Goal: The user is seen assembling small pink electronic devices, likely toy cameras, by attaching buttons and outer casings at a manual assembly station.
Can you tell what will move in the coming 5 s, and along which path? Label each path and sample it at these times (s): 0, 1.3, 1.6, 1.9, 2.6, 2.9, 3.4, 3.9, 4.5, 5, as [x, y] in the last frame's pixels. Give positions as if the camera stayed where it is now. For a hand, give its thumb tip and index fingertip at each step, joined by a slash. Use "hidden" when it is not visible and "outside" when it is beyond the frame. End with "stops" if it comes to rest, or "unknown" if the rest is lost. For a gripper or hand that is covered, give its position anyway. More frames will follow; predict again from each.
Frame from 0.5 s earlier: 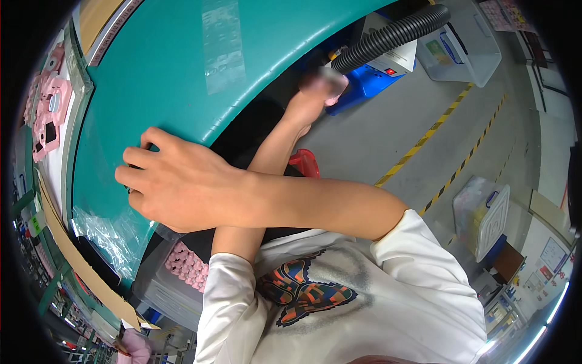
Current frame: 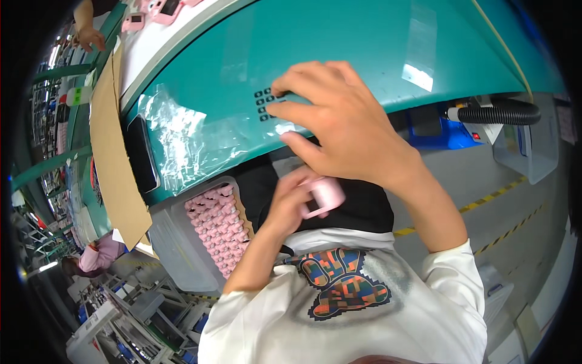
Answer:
pink toy camera casing: [322, 197] [310, 201] [298, 108] [254, 97] [294, 230] [290, 238] [293, 233] [295, 229] [295, 230] [284, 229]
clear backing strip with black square stickers: [267, 105] [300, 109] [284, 37] [272, 30] [280, 42] stops
small black square sticker: hidden [299, 127] [319, 48] [330, 43] [301, 192] [296, 237] [299, 227] [294, 225] [289, 223] [286, 229]
left hand: [310, 194]/[325, 180] [286, 136]/[309, 155] [283, 56]/[304, 76] [250, 47]/[256, 73] [291, 228]/[285, 198] [289, 249]/[290, 202] [301, 241]/[294, 197] [304, 230]/[305, 196] [290, 221]/[298, 192] [293, 235]/[297, 198]
right hand: [295, 128]/[284, 112] [311, 134]/[303, 129] [329, 61]/[326, 50] [341, 57]/[337, 47] [313, 208]/[302, 199] [308, 238]/[304, 237] [320, 227]/[317, 232] [318, 222]/[315, 226] [308, 224]/[294, 219] [307, 226]/[290, 223]

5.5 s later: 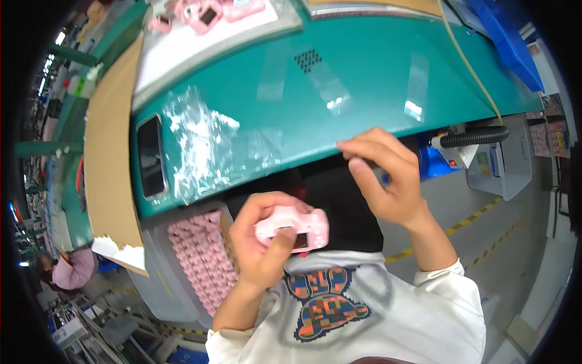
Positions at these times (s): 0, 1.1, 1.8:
pink toy camera casing: [293, 228] outside hidden
left hand: [290, 232]/[292, 198] [234, 1]/outside [227, 281]/[229, 277]
right hand: [354, 175]/[342, 160] [339, 122]/[342, 100] [369, 82]/[366, 59]

